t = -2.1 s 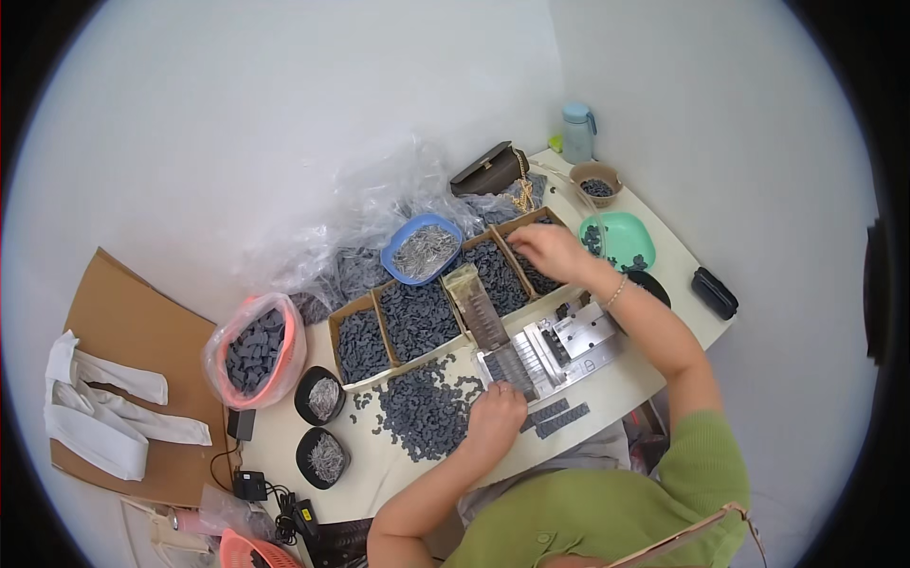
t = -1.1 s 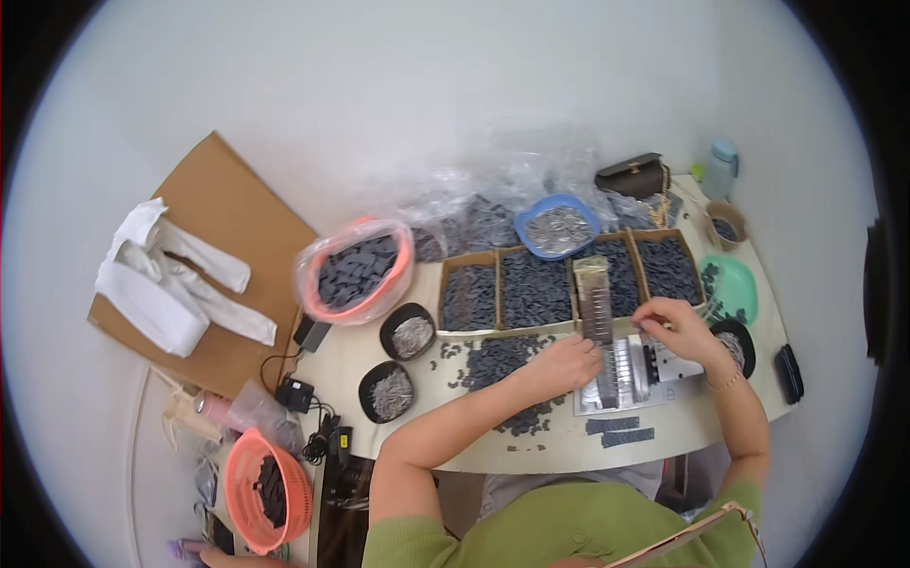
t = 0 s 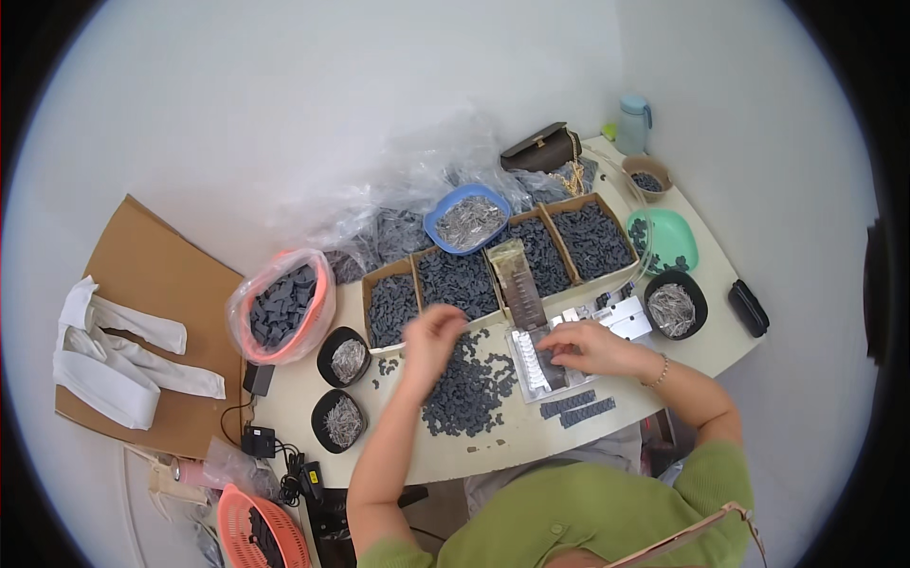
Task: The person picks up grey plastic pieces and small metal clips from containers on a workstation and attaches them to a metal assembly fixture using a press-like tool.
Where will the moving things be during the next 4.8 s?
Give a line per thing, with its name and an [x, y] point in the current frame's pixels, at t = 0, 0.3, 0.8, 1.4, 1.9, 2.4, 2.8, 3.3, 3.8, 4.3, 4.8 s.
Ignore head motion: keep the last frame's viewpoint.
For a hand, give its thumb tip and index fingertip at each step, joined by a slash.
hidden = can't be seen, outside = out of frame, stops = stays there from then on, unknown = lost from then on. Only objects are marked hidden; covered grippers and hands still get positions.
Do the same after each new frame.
left hand: [458, 322]/[458, 312] [538, 387]/[534, 377] [504, 378]/[503, 366] [461, 295]/[452, 293] [527, 372]/[534, 362] [504, 376]/[506, 366] [483, 358]/[484, 354] [515, 362]/[520, 355] [527, 399]/[537, 379] [465, 358]/[469, 354] [522, 353]/[523, 346]
right hand: [556, 363]/[541, 348] [555, 372]/[547, 358] [552, 392]/[542, 379] [553, 283]/[544, 282] [544, 277]/[538, 274] [541, 353]/[532, 344] [537, 362]/[533, 352] [542, 397]/[541, 375] [502, 354]/[497, 349] [531, 348]/[535, 340] [545, 365]/[540, 349]

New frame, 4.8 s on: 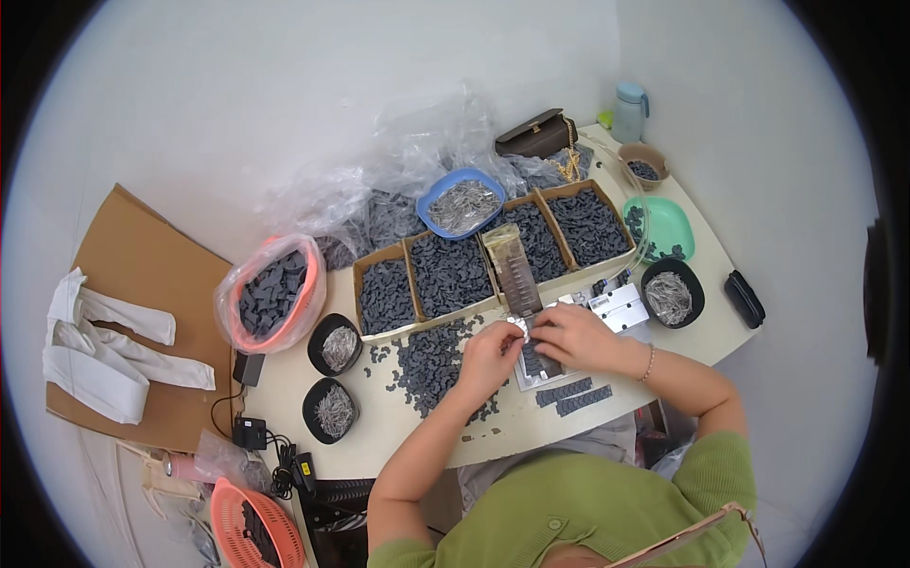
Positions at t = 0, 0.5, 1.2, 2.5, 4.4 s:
left hand: [517, 340]/[518, 333] [521, 371]/[529, 348] [465, 345]/[464, 340] [524, 357]/[526, 334] [542, 374]/[542, 362]
right hand: [541, 353]/[536, 336] [497, 327]/[492, 320] [549, 335]/[544, 331] [649, 252]/[645, 243] [667, 298]/[668, 294]

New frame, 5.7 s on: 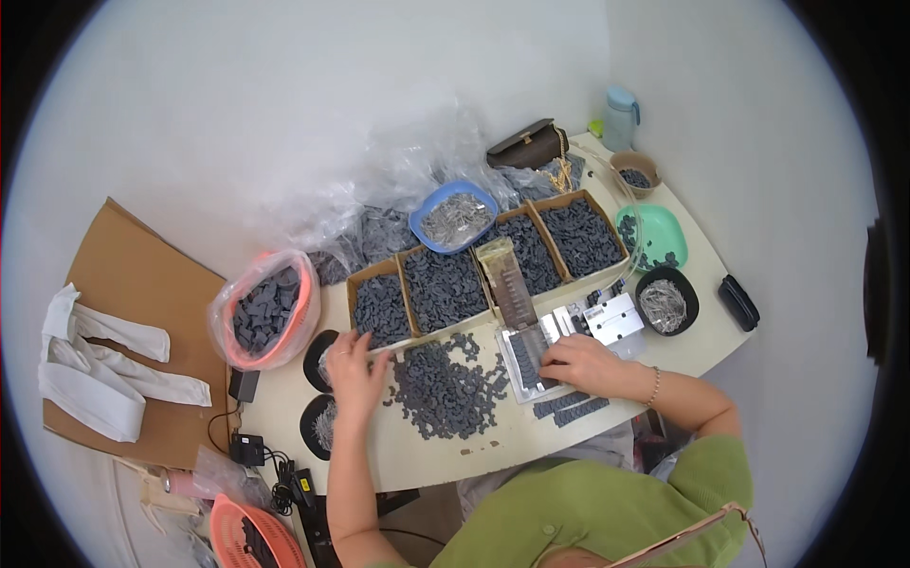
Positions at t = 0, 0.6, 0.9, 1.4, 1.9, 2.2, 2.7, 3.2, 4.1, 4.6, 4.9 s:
hinged brown metal fixture lid: [506, 283] [506, 283] [506, 283] [506, 283] [506, 283] [506, 283] [506, 283] [506, 283] [506, 283] [508, 292] [531, 351]
left hand: [389, 354]/[372, 336] [334, 364]/[332, 363] [361, 355]/[358, 354] [528, 374]/[529, 366] [547, 395]/[534, 360] [533, 378]/[513, 340] [526, 370]/[529, 343] [533, 388]/[525, 356] [544, 400]/[534, 363] [530, 382]/[515, 343] [493, 376]/[478, 348]
right hand: [559, 377]/[545, 374] [462, 238]/[463, 229] [462, 233]/[461, 228] [473, 215]/[474, 214] [535, 342]/[531, 335] [545, 347]/[533, 333] [549, 351]/[534, 335] [557, 371]/[543, 353] [523, 320]/[525, 317] [499, 271]/[498, 251] [554, 402]/[544, 395]

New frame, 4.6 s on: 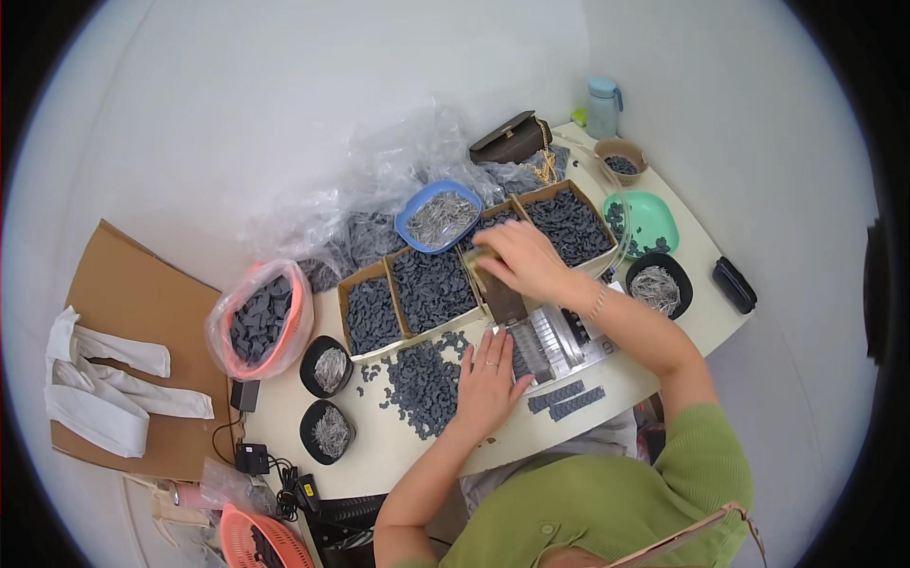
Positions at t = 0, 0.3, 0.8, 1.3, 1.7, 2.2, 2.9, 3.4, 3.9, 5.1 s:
hinged brown metal fixture lid: [498, 288] [524, 347] [523, 345] [493, 279] stops
strip of grey plastic links: [532, 352] [530, 351] [528, 350] [526, 349] [440, 319] hidden hidden hidden hidden hidden
left hand: [526, 378]/[508, 340] [488, 374]/[471, 346] [493, 388]/[484, 365] [523, 383]/[520, 374] [414, 317]/[410, 315] [372, 322]/[367, 318] [520, 385]/[522, 379] [517, 394]/[524, 379] [508, 404]/[523, 379] [514, 402]/[523, 384]
right hand: [487, 268]/[485, 248] [549, 397]/[538, 390] [550, 396]/[539, 391] [517, 257]/[506, 239] [572, 241]/[563, 239] [569, 239]/[553, 235] [536, 347]/[536, 339] [534, 373]/[533, 366] [539, 379]/[534, 370] [534, 376]/[525, 364]

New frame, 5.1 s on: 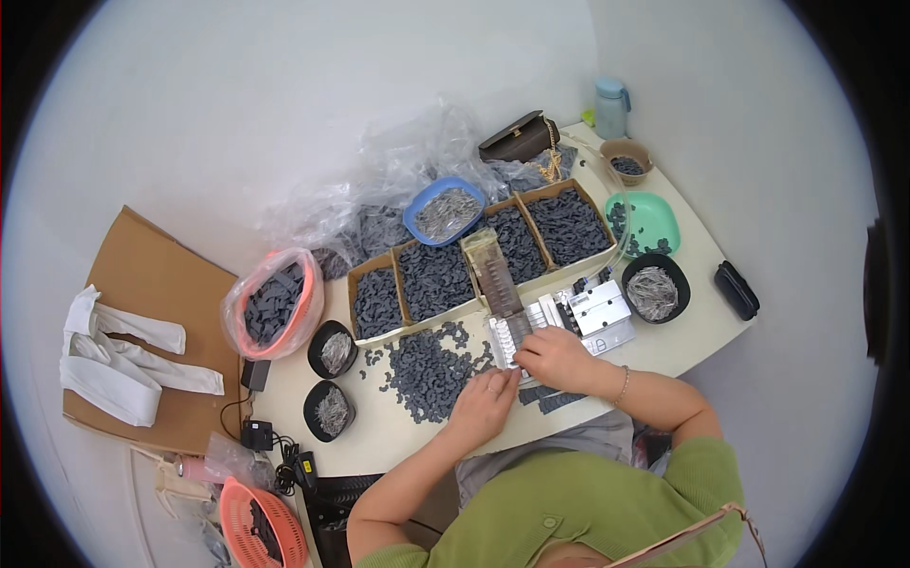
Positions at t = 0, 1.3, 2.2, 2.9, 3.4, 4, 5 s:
left hand: [508, 393]/[517, 376] [510, 366]/[513, 359] [461, 347]/[457, 339] [507, 377]/[519, 359] [466, 339]/[465, 332] [453, 341]/[454, 334] [505, 349]/[505, 338]
right hand: [528, 368]/[520, 356] [520, 315]/[517, 308] [486, 358]/[485, 352] [516, 342]/[523, 333] [522, 367]/[515, 345] [489, 351]/[484, 347] [569, 318]/[553, 306]

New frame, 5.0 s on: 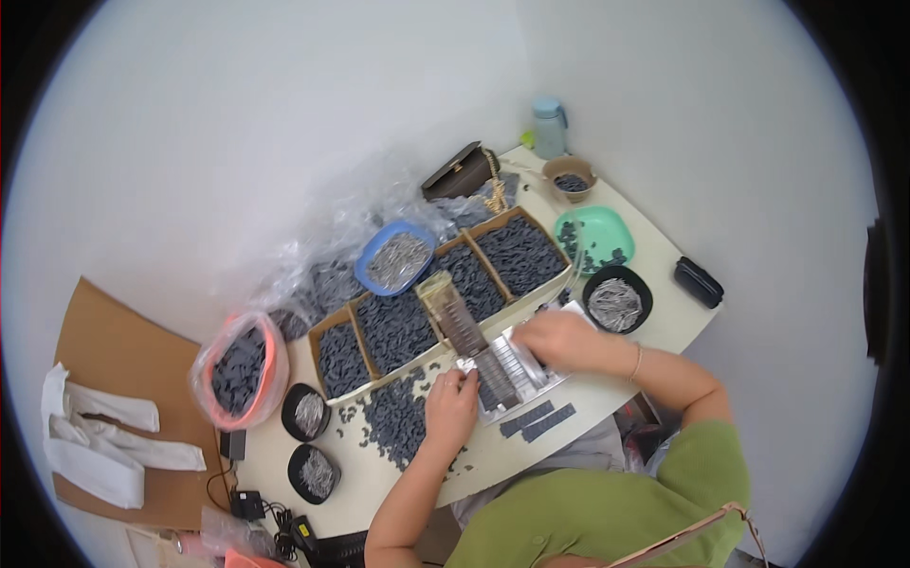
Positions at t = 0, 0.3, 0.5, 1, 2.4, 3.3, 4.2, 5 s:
left hand: [478, 385]/[476, 375] [463, 389]/[461, 377] [433, 385]/[431, 377] [455, 377]/[454, 369] [314, 466]/[310, 466] [497, 402]/[503, 391] [421, 422]/[427, 407] [501, 422]/[497, 392]
right hand: [537, 345]/[520, 336] [618, 250]/[615, 241] [610, 248]/[606, 241] [550, 296]/[542, 290] [610, 297]/[608, 287] [634, 291]/[634, 289] [522, 422]/[514, 387] [525, 427]/[515, 392]

